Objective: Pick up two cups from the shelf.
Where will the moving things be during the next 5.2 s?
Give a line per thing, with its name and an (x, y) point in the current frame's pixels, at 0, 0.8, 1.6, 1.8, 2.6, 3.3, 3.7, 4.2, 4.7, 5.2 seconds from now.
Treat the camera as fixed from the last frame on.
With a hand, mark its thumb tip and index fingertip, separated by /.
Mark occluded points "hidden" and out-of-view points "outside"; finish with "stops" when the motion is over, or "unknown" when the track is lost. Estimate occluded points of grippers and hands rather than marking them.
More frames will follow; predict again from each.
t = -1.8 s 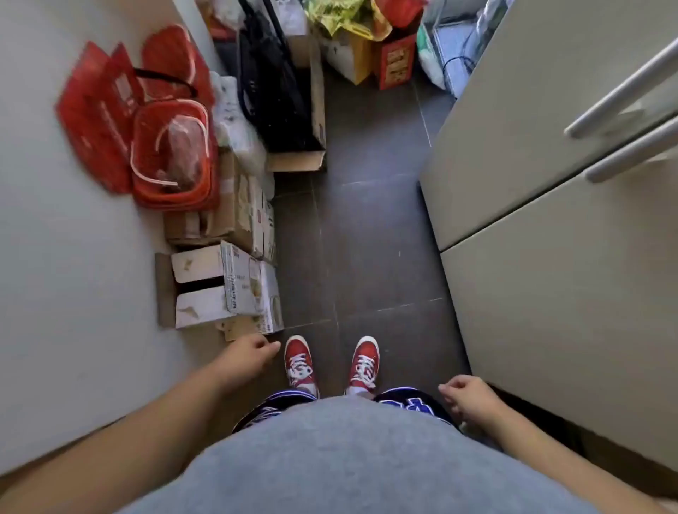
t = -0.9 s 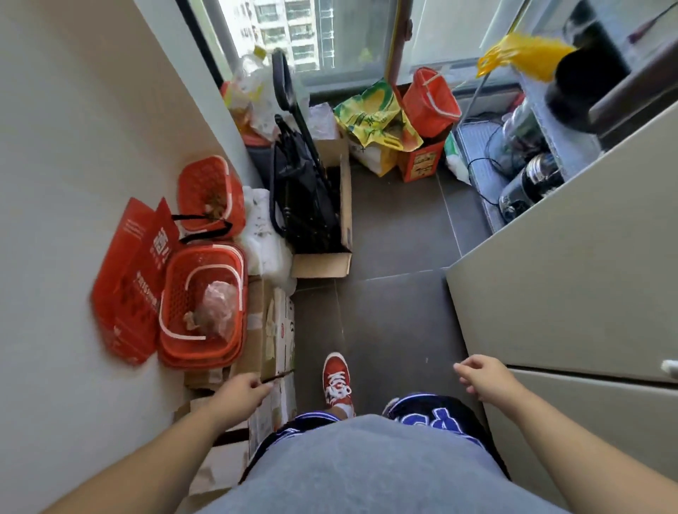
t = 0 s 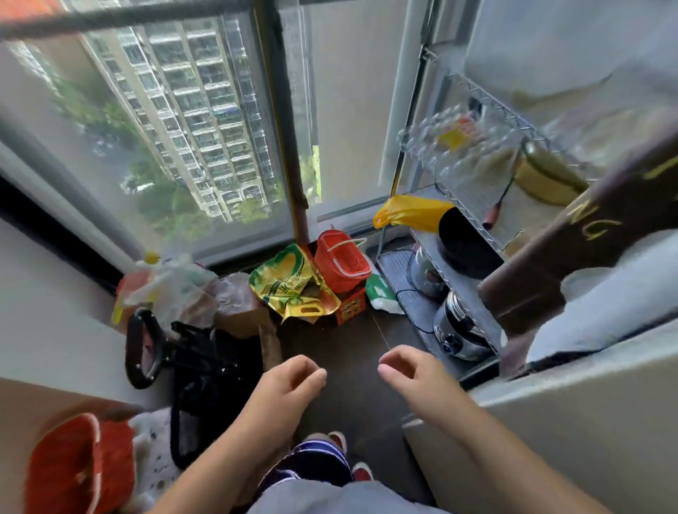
small white mug with cartoon print: hidden outside outside outside outside outside hidden outside (406, 88) (430, 172)
yellow mug with cartoon inside: hidden hidden hidden hidden hidden hidden hidden outside (495, 102) (480, 244)
left hand: (325, 373)/(326, 383) outside outside outside outside outside unknown
right hand: (380, 370)/(380, 372) outside unknown

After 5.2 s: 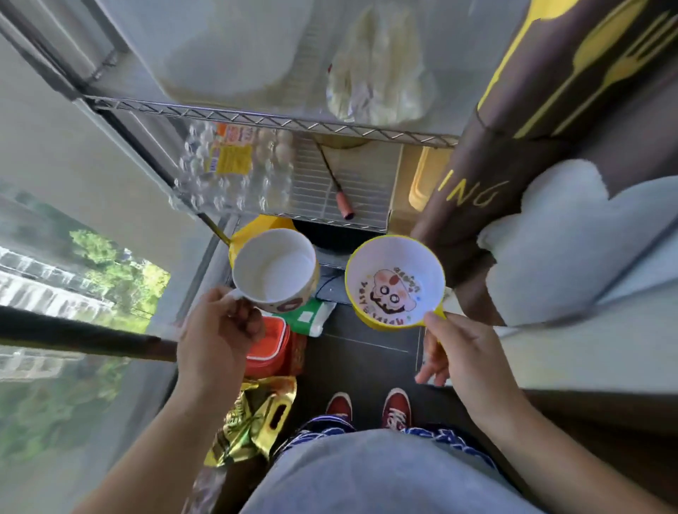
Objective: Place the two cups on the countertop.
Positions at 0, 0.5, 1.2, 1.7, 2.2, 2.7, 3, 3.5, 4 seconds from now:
small white mug with cartoon print: (276, 270) (375, 324) outside outside outside hidden hidden hidden hidden
yellow mug with cartoon inside: (394, 282) (455, 402) outside outside outside outside hidden hidden hidden
left hand: (239, 299)/(235, 314) (330, 325)/(330, 333) outside outside outside unknown
right hand: (427, 316)/(432, 357) (476, 453)/(469, 490) outside outside outside unknown

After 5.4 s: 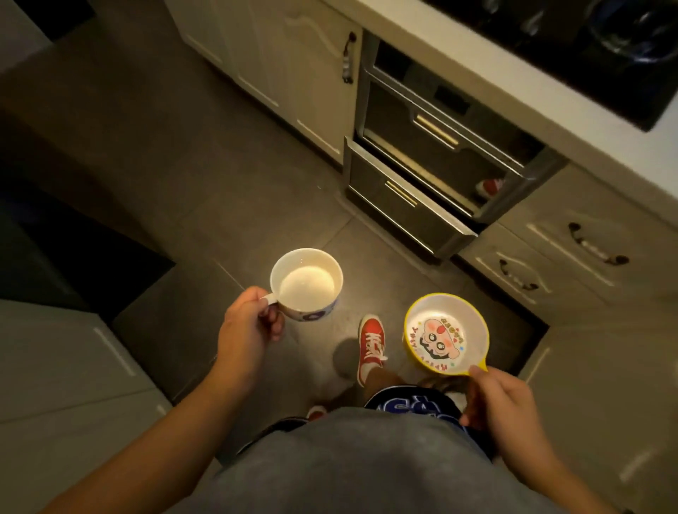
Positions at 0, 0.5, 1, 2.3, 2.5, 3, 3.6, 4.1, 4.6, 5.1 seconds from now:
small white mug with cartoon print: (306, 284) (215, 186) (95, 89) outside outside outside outside outside outside outside
yellow mug with cartoon inside: (446, 335) (339, 160) (239, 80) outside outside outside outside outside outside outside
left hand: (268, 303)/(272, 316) (187, 215)/(198, 216) (70, 110)/(82, 111) outside outside outside outside outside outside outside
right hand: (471, 366)/(473, 402) (363, 168)/(370, 184) (253, 74)/(259, 89) outside outside outside outside outside outside outside

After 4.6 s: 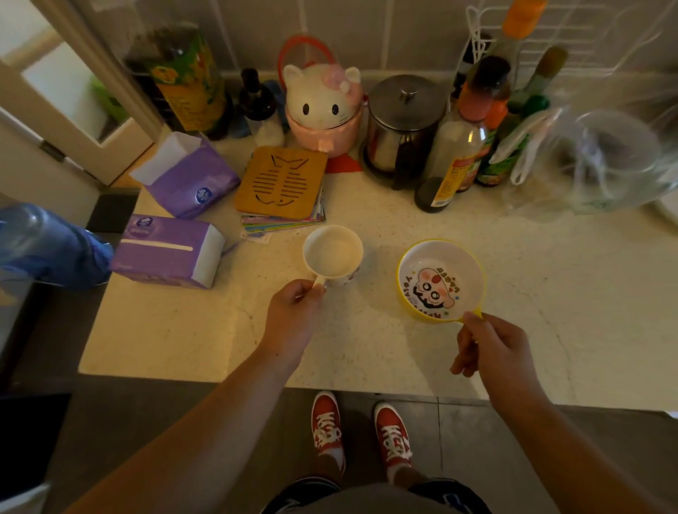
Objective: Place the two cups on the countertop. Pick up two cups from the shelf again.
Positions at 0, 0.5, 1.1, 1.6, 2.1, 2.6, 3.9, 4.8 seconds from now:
yellow mug with cartoon inside: (441, 281) (431, 274) (422, 254) (422, 254) (421, 256) (421, 256) hidden hidden
left hand: (321, 284)/(329, 287) (330, 304)/(303, 279) (322, 332)/(289, 287) (322, 331)/(289, 288) (311, 333)/(288, 292) (373, 444)/(365, 447) outside outside
right hand: (467, 314)/(462, 349) (455, 305)/(449, 337) (440, 283)/(433, 312) (438, 281)/(425, 306) (443, 292)/(448, 298) (498, 488)/(489, 493) outside outside

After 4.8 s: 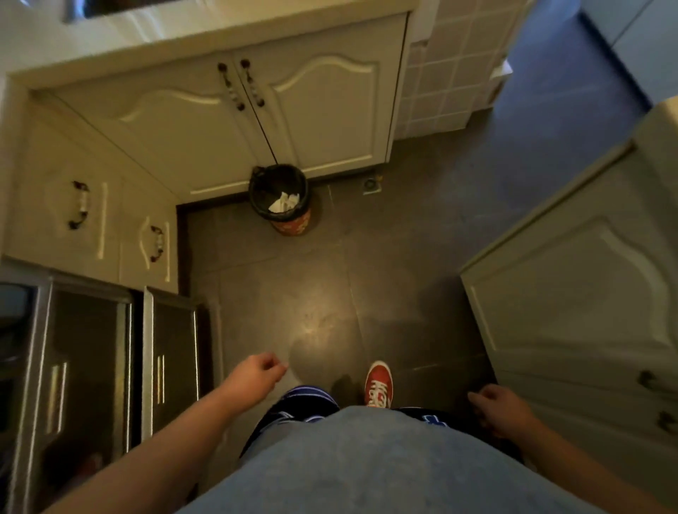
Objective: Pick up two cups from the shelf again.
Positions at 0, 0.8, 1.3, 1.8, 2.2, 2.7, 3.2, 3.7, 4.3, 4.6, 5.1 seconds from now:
left hand: (286, 365)/(283, 375) (298, 156)/(293, 163) (410, 86)/(402, 92) (450, 63)/(446, 57) (571, 7)/(564, 12) outside outside outside outside outside outside
right hand: (469, 398)/(477, 412) (453, 223)/(452, 234) (484, 181)/(482, 190) (570, 85)/(566, 94) (644, 102)/(645, 103) outside outside outside outside outside outside

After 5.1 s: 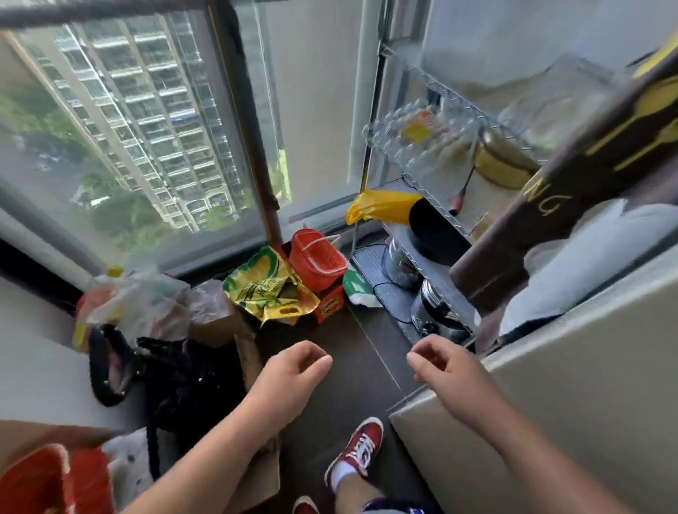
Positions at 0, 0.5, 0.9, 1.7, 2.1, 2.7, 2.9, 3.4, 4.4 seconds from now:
left hand: (330, 359)/(331, 365) (417, 130)/(421, 133) outside unknown
right hand: (408, 359)/(411, 363) (449, 110)/(442, 115) outside unknown

